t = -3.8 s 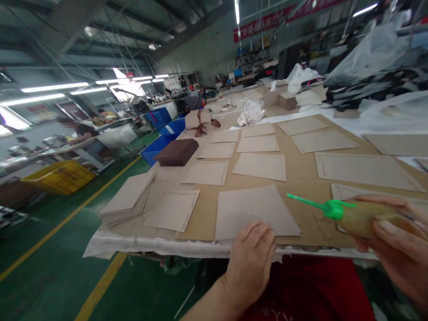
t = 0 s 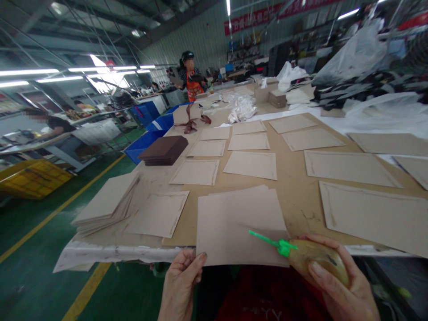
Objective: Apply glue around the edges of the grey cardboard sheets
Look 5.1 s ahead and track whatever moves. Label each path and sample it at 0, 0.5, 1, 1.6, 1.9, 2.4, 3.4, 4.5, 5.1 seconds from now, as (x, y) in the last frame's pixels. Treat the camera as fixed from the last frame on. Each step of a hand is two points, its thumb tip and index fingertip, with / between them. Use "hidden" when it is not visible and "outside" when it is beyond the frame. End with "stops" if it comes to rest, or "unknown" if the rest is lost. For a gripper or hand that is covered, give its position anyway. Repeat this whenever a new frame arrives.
glue bottle with green nozzle: (316, 261) (312, 250) (340, 240) (239, 230) (230, 233) (228, 235) (229, 197) (261, 182) (282, 179)
grey cardboard sheet: (241, 227) (248, 227) (249, 231) (243, 231) (240, 231) (241, 230) (244, 230) (243, 227) (243, 224)
left hand: (207, 253)/(199, 257) (213, 248)/(205, 248) (228, 258)/(234, 267) (243, 243)/(265, 269) (242, 243)/(265, 267) (238, 241)/(264, 266) (240, 241)/(267, 268) (243, 240)/(265, 267) (245, 240)/(264, 266)
right hand: (309, 259)/(309, 240) (302, 252)/(307, 235) (330, 235)/(333, 217) (236, 239)/(231, 225) (228, 240)/(222, 231) (226, 239)/(220, 231) (224, 205)/(224, 195) (255, 193)/(256, 181) (274, 188)/(276, 178)

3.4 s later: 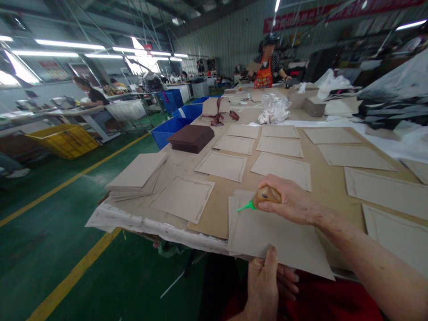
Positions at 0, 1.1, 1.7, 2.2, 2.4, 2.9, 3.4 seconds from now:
glue bottle with green nozzle: (265, 197) (304, 189) (330, 191) (350, 203) (365, 227) (352, 208) (401, 260)
right hand: (259, 204)/(259, 193) (295, 199)/(297, 187) (319, 199)/(322, 189) (341, 216)/(339, 203) (350, 233)/(345, 217) (343, 218)/(340, 204) (393, 277)/(377, 253)

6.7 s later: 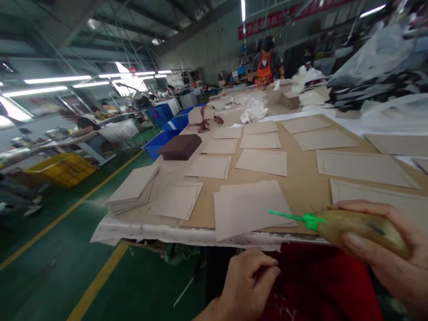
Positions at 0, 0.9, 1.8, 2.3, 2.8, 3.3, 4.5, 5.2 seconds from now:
glue bottle with green nozzle: (358, 232) (240, 208) (237, 191) (231, 181) (240, 176) (269, 174) (293, 174) (314, 196)
grey cardboard sheet: (251, 210) (251, 215) (251, 212) (251, 213) (251, 213) (251, 219) stops
left hand: (277, 264)/(281, 270) (234, 224)/(247, 246) (236, 226)/(248, 249) (235, 226)/(248, 250) (236, 227)/(247, 250) (236, 235)/(246, 259) (237, 237)/(244, 259) (238, 237)/(243, 258)
right hand: (328, 228)/(328, 208) (236, 216)/(233, 206) (232, 197)/(232, 188) (228, 189)/(228, 181) (236, 184)/(237, 175) (262, 182)/(266, 174) (284, 183)/(286, 174) (300, 200)/(298, 189)

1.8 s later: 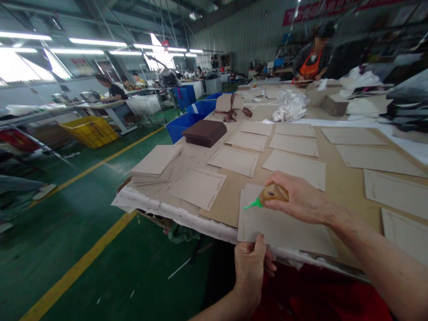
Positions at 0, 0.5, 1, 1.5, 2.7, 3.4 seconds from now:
glue bottle with green nozzle: (273, 194) (266, 181) (279, 178) (316, 185) (349, 193) (379, 226)
grey cardboard sheet: (284, 221) (283, 222) (283, 222) (281, 228) stops
left hand: (263, 231)/(272, 259) (263, 231)/(271, 259) (263, 232)/(270, 259) (262, 241)/(267, 268) (262, 242)/(266, 267) (265, 244)/(265, 266)
right hand: (266, 199)/(266, 190) (261, 189)/(262, 180) (272, 186)/(275, 176) (306, 192)/(311, 184) (334, 199)/(337, 190) (356, 226)/(353, 212)

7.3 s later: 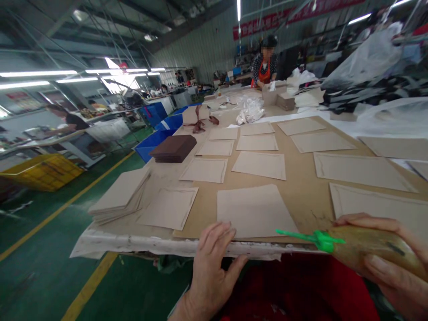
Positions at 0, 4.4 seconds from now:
glue bottle with green nozzle: (371, 250) (403, 208)
grey cardboard sheet: (254, 212) (275, 232)
left hand: (240, 254)/(235, 234) (256, 231)/(261, 231)
right hand: (360, 251)/(353, 224) (414, 204)/(375, 192)

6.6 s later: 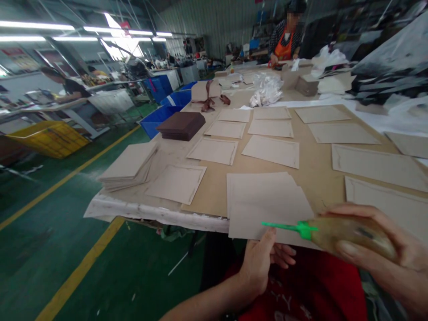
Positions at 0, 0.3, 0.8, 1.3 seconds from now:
glue bottle with green nozzle: (348, 237) (284, 211) (275, 220) (269, 188)
right hand: (322, 238)/(319, 211) (276, 217)/(271, 199) (268, 224)/(261, 215) (263, 195)/(261, 186)

